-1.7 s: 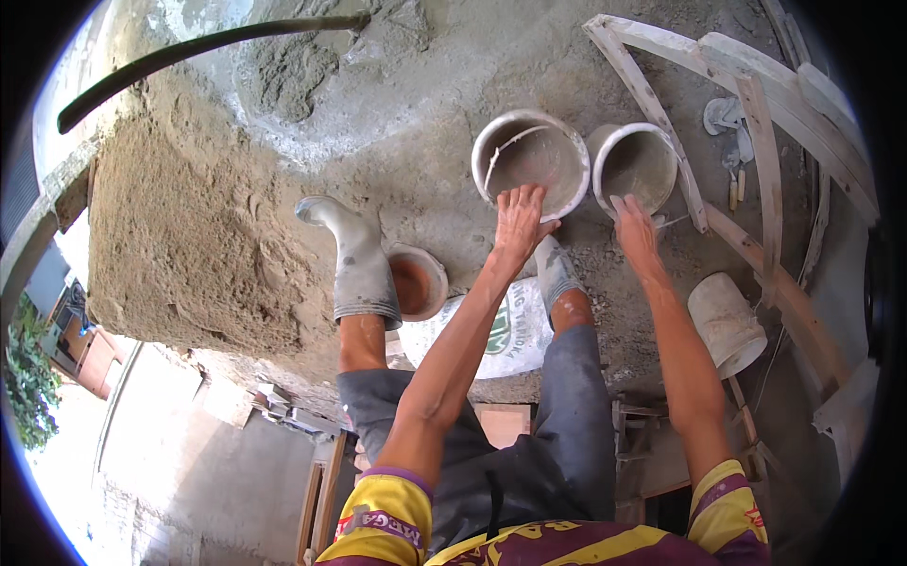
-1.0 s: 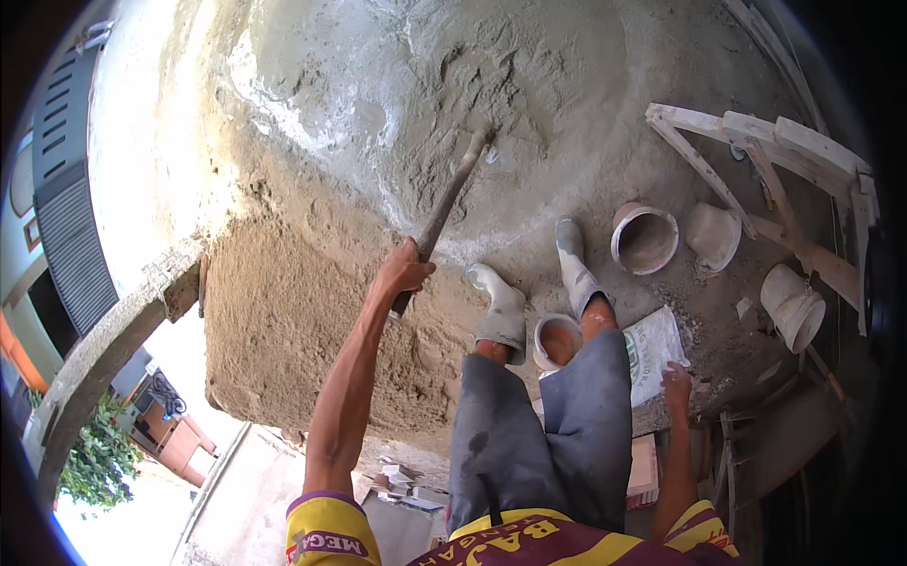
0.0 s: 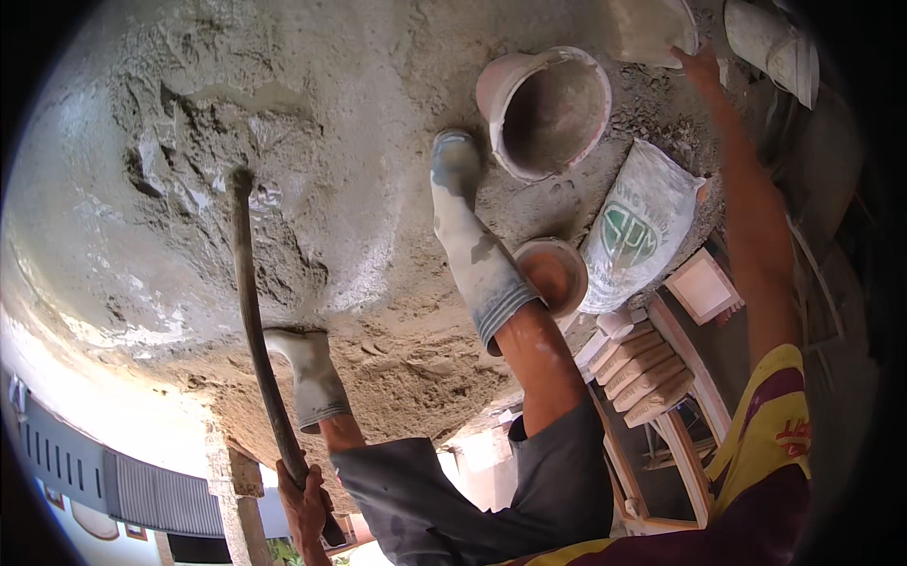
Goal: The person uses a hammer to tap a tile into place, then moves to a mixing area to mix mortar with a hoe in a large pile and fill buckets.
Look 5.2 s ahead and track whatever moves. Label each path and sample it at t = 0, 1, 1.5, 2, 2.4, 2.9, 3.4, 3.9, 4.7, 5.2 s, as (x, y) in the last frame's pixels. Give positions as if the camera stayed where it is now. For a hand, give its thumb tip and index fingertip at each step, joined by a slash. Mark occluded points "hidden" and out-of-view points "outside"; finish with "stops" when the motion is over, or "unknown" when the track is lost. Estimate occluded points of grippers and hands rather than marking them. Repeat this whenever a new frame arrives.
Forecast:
long wooden-handled hoe: (252, 325) (288, 261) (292, 278) (252, 245) (287, 225) (296, 320) (307, 301) (303, 280) (318, 328) (295, 359)
gray bucket with white rim: (652, 28) (672, 16) stops
left hand: (315, 469)/(302, 458) (388, 427)/(367, 415) (368, 435)/(362, 427) (336, 391)/(332, 386) (354, 418)/(340, 402) (378, 470)/(365, 458) (385, 453)/(375, 442) (362, 438)/(350, 426) (406, 482)/(392, 467) (326, 498)/(311, 480)
right hand: (666, 41)/(684, 35) (263, 308)/(277, 295) (270, 286)/(283, 271) (216, 247)/(228, 227) (245, 229)/(262, 230) (269, 342)/(276, 333) (282, 317)/(294, 302) (277, 277)/(288, 280) (294, 351)/(300, 342) (273, 362)/(280, 362)

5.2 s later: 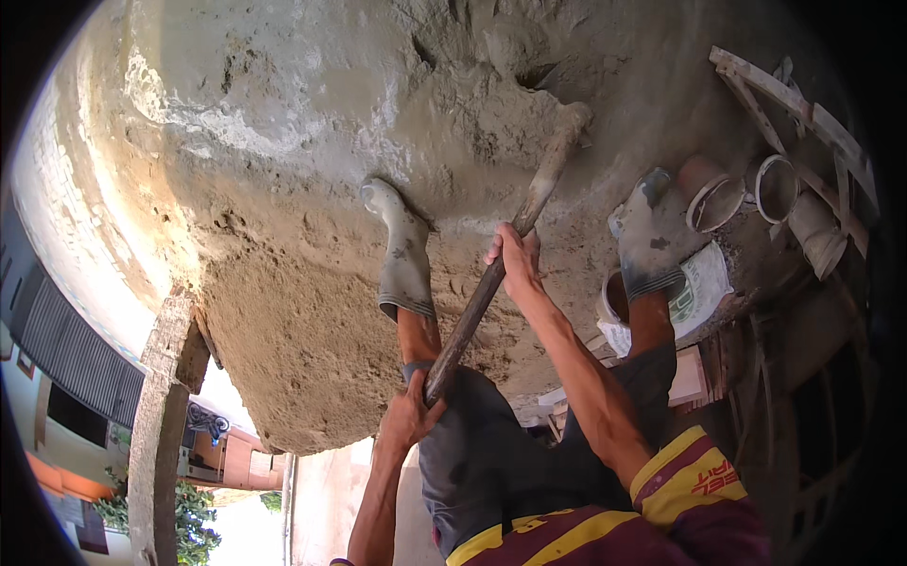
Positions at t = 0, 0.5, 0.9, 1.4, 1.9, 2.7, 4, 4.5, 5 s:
long wooden-handled hoe: (513, 238) (548, 156) (555, 213) (745, 337) (705, 297) (525, 232) (778, 365) (691, 302) (534, 262)
left hand: (441, 403)/(423, 377) (526, 316)/(508, 296) (581, 359)/(549, 343) (763, 494)/(750, 448) (625, 369)/(624, 347) (549, 403)/(528, 397) (739, 540)/(728, 495) (560, 383)/(560, 362) (553, 438)/(526, 431)
right hand: (498, 226)/(503, 231) (530, 130)/(537, 141) (528, 169)/(534, 175) (696, 275)/(705, 291) (724, 269)/(720, 272) (501, 204)/(510, 216) (754, 312)/(754, 324) (708, 283)/(703, 284) (509, 223)/(515, 231)

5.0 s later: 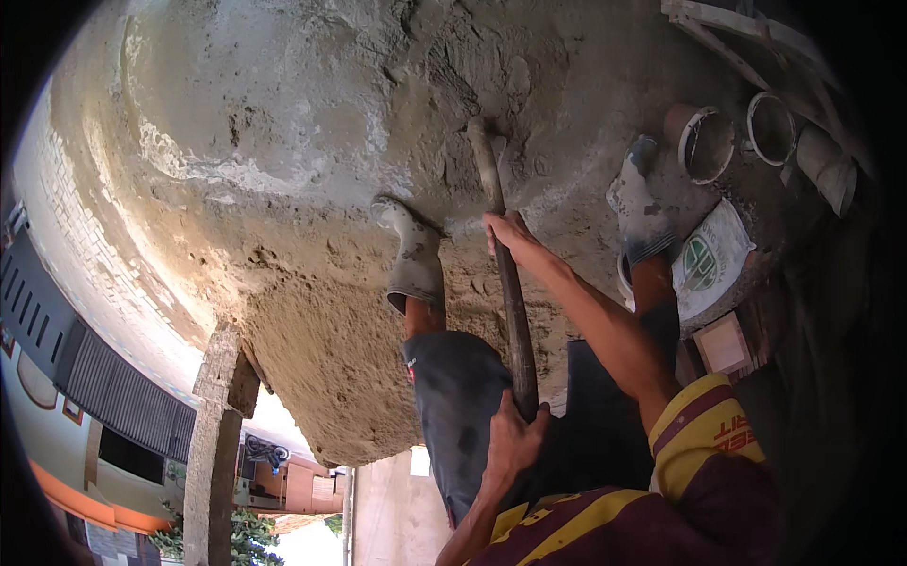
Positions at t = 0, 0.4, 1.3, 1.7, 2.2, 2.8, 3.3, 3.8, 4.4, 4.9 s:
long wooden-handled hoe: (503, 248) (472, 146) (752, 307) (671, 250) (601, 180) (643, 274) (707, 270) (728, 209) (666, 109) (665, 152)
gray bucket with white rim: (769, 129) (769, 129) (769, 129) (769, 129) (769, 129) (769, 129) (769, 129) (769, 129) (724, 153) (723, 184)
left hand: (545, 406)/(522, 403) (491, 295)/(476, 290) (755, 498)/(741, 469) (571, 342)/(563, 326) (574, 348)/(558, 328) (710, 421)/(689, 420) (610, 428)/(582, 393) (626, 325)/(619, 313) (702, 304)/(704, 293) (655, 279)/(644, 272)
right hand: (481, 220)/(489, 226) (449, 90)/(459, 98) (711, 255)/(713, 268) (686, 221)/(682, 226) (597, 119)/(600, 134) (587, 226)/(599, 238) (709, 236)/(703, 240) (747, 188)/(739, 185) (734, 165)/(726, 164) (709, 151)/(692, 154)

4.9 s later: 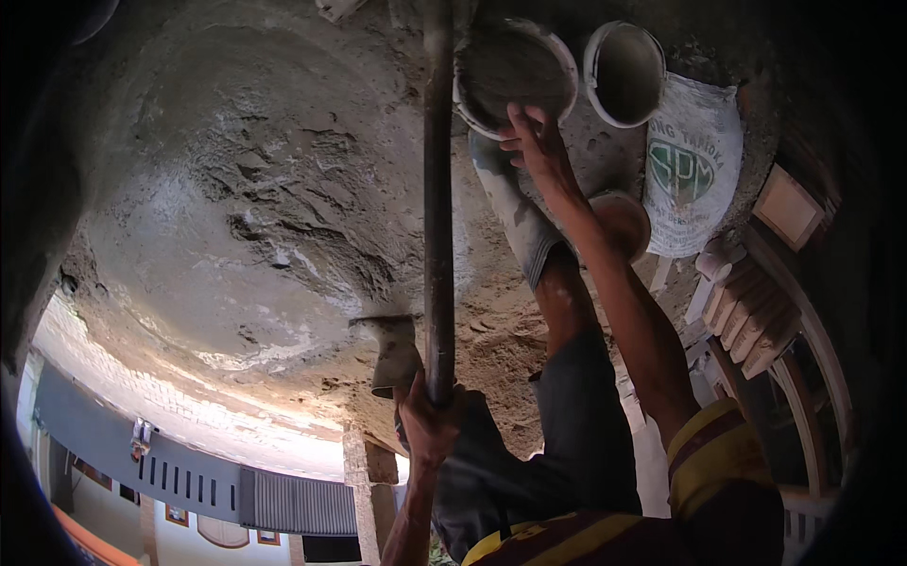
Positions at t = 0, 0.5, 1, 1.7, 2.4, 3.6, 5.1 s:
long wooden-handled hoe: (438, 198) (336, 289) (367, 381) (711, 396) (549, 262) (544, 407) (376, 353)
left hand: (458, 383)/(445, 380) (431, 396)/(425, 392) (398, 484)/(417, 475) outside/(652, 565) (524, 403)/(509, 390) outside (423, 451)/(429, 449)
right hand: (515, 107)/(524, 113) (293, 244)/(304, 246) (357, 323)/(364, 327) (692, 266)/(692, 280) (514, 259)/(525, 250) (520, 313)/(534, 332) (363, 304)/(370, 307)

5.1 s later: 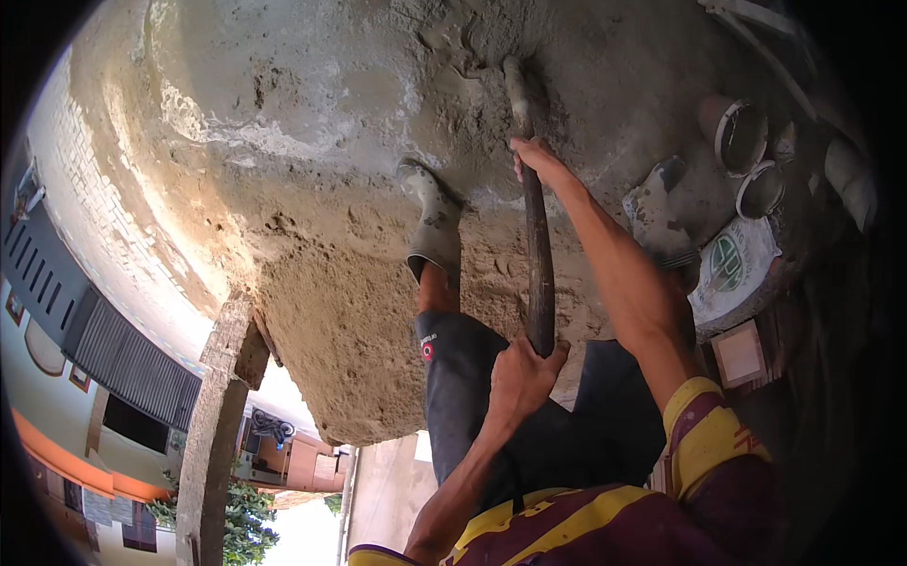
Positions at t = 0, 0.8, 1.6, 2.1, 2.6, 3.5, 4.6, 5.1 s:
long wooden-handled hoe: (533, 191) (779, 328) (698, 202) (523, 211) (691, 261) (797, 271) (760, 147) (782, 214)
pinkish bucket with white rim: (735, 136) (735, 136) (735, 136) (735, 136) (735, 136) (735, 136) (735, 136) (810, 251)
left hand: (565, 341)/(539, 347) (787, 494)/(759, 495) (596, 335)/(586, 316) (554, 364)/(522, 367) (759, 453)/(737, 461) (671, 363)/(669, 354) (636, 220)/(591, 184) (643, 381)/(629, 361)
right hand: (510, 140)/(509, 150) (792, 291)/(788, 301) (731, 188)/(726, 189) (504, 154)/(507, 165) (679, 209)/(681, 225) (792, 258)/(785, 257) (716, 135)/(720, 138) (807, 287)/(797, 293)

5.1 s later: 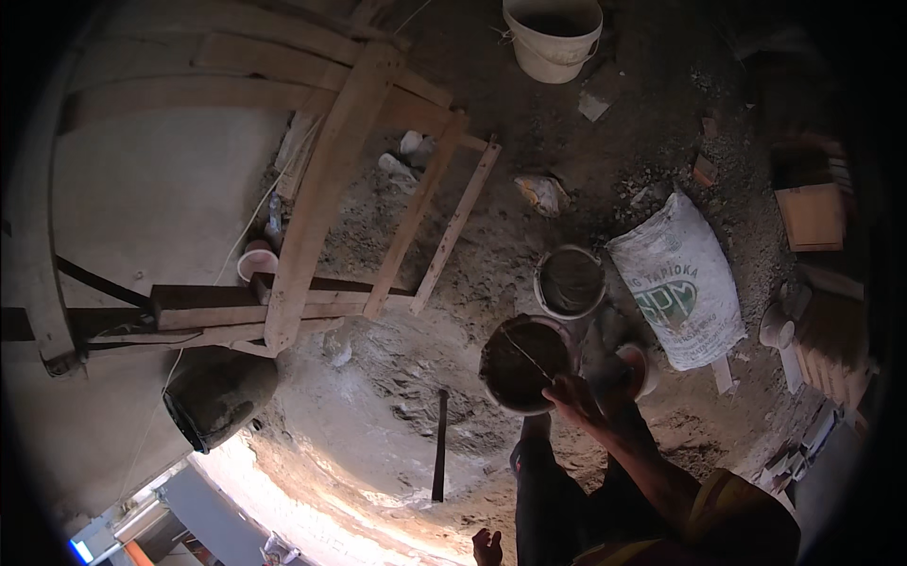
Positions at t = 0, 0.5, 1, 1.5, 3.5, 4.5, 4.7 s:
pinkish bucket with white rim: (529, 364) (737, 302) hidden hidden hidden hidden hidden
left hand: (499, 531)/(483, 528) (521, 364)/(509, 358) (609, 62)/(601, 69) unknown
right hand: (546, 391)/(560, 394) (726, 331)/(735, 303) unknown

